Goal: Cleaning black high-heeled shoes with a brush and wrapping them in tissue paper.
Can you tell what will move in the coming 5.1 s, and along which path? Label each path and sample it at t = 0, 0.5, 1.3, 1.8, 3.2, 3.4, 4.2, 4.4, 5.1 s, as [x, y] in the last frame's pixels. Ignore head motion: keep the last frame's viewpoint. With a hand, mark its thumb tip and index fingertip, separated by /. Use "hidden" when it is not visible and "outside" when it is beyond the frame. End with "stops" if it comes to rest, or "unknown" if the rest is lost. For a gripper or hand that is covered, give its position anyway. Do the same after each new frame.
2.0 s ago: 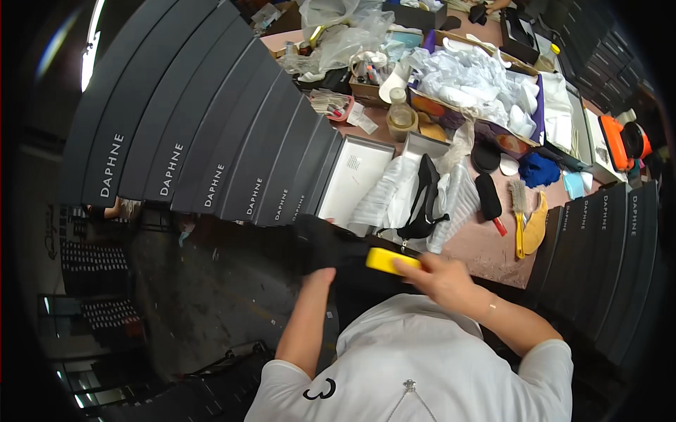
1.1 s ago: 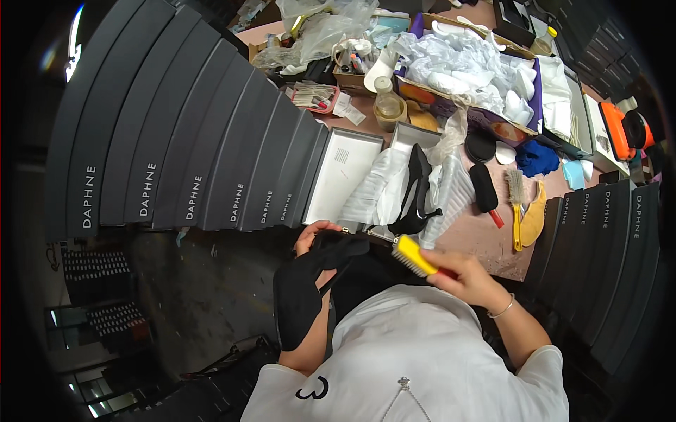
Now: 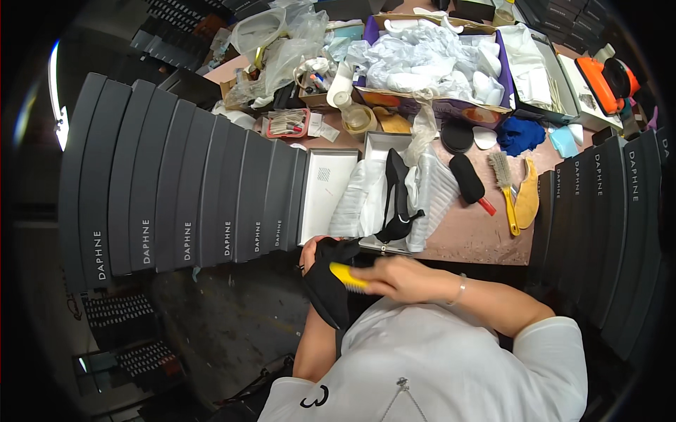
yellow brush with red handle: [354, 279] [360, 291] [337, 256] [332, 247] [425, 215] [388, 202] [405, 170] [391, 188] [408, 208]
black high-heeled shoe: [328, 281] [305, 270] [362, 283] [360, 277] [302, 215] [316, 190] stops
black high-heeled shoe: [396, 197] [396, 197] [396, 197] [396, 197] [396, 197] [396, 197] [396, 197] [393, 201] [371, 214]
left hand: [316, 244]/[326, 237] [308, 251]/[317, 246] [314, 244]/[323, 236] [308, 240]/[320, 233] [302, 211]/[328, 215] [290, 213]/[311, 225] [380, 246]/[390, 246] [387, 240]/[394, 241] [357, 226]/[401, 224]
right hand: [368, 291]/[352, 272] [379, 297]/[360, 286] [347, 269]/[340, 271] [351, 249]/[337, 255] [429, 239]/[429, 208] [399, 216]/[395, 200] [409, 195]/[410, 167] [395, 212]/[400, 172] [395, 237]/[388, 221]

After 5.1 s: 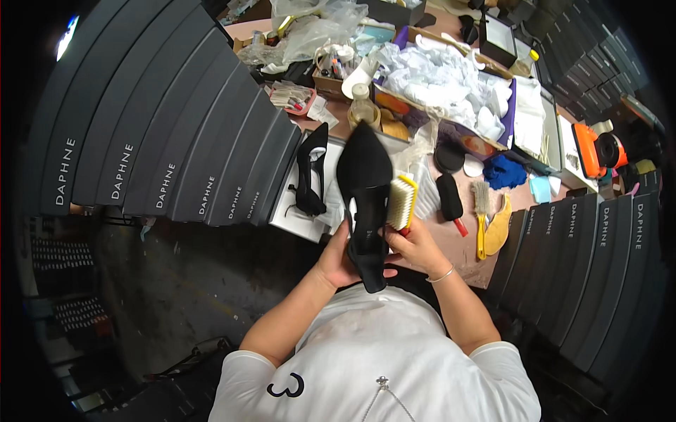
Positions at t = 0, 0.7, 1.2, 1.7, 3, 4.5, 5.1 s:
yellow brush with red handle: [402, 209] [400, 234] [433, 244] [371, 232] [329, 224] [333, 251] [355, 235]
black high-heeled shoe: [365, 206] [319, 243] [308, 266] [321, 272] [342, 262] [309, 259] [279, 254]
left hand: [349, 213]/[390, 222] [327, 224]/[347, 211] [329, 228]/[336, 211] [336, 236]/[348, 226] [300, 212]/[312, 203] [303, 209]/[308, 203] [292, 214]/[303, 212]
right hand: [384, 233]/[380, 217] [382, 260]/[380, 241] [405, 249]/[407, 232] [374, 257]/[373, 221] [332, 254]/[325, 237] [335, 265]/[327, 244] [362, 256]/[350, 233]

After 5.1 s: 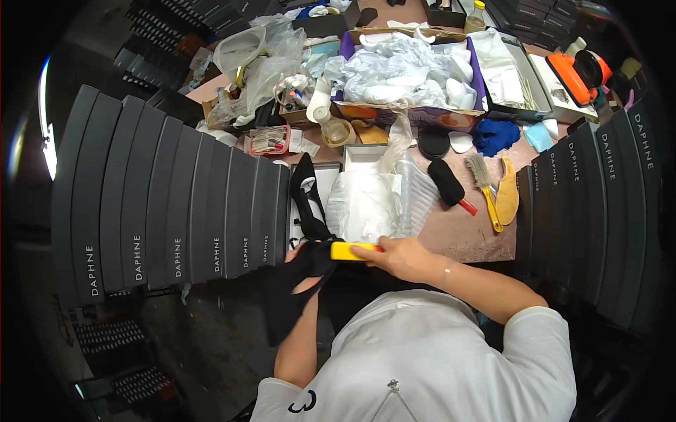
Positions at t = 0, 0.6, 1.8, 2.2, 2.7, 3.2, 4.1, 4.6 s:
yellow brush with red handle: [356, 251] [449, 176] stops
black high-heeled shoe: [297, 285] [333, 284] [391, 230] [458, 239] [464, 229] [481, 219] [431, 243] [394, 286]
white tissue wrapping bag: [370, 207] [370, 207] [370, 207] [370, 207] [370, 207] [371, 163] [396, 203] [382, 224]
crumpled translucent wrapping strip: [397, 140] [397, 140] [397, 140] [402, 133] [386, 126] stops
left hand: [299, 246]/[309, 241] [379, 262]/[394, 269] [361, 236]/[370, 228] [396, 141]/[391, 136] [396, 174]/[381, 151] [353, 196]/[359, 188] [372, 224]/[386, 202] [377, 238]/[381, 230]
right hand: [373, 266]/[355, 249] [375, 300]/[359, 270] [407, 295]/[396, 263] [462, 289]/[465, 262] [467, 277]/[469, 251] [498, 267]/[492, 240] [485, 255]/[461, 248] [408, 287]/[407, 277]

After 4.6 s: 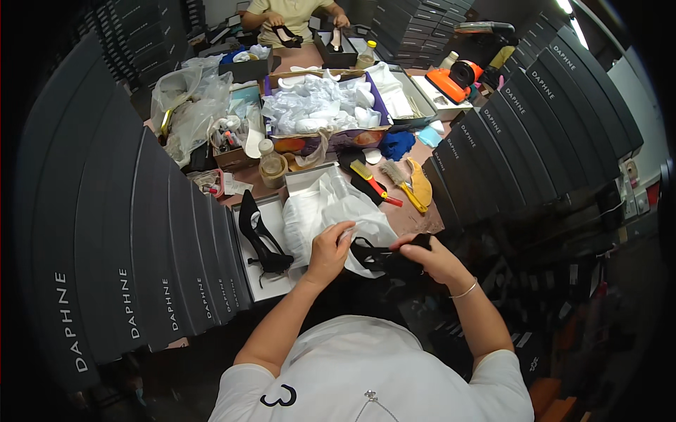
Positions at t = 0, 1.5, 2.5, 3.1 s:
black high-heeled shoe: [389, 256] [371, 234] [413, 258] [424, 309]
white tissue wrapping bag: [354, 218] [376, 220] [328, 231] [359, 290]
left hand: [351, 235]/[351, 227] [403, 270]/[405, 262] [279, 186]/[294, 187] [343, 311]/[354, 307]
right hand: [403, 247]/[393, 248] [397, 239]/[386, 230] [433, 258]/[418, 254] [436, 321]/[428, 321]

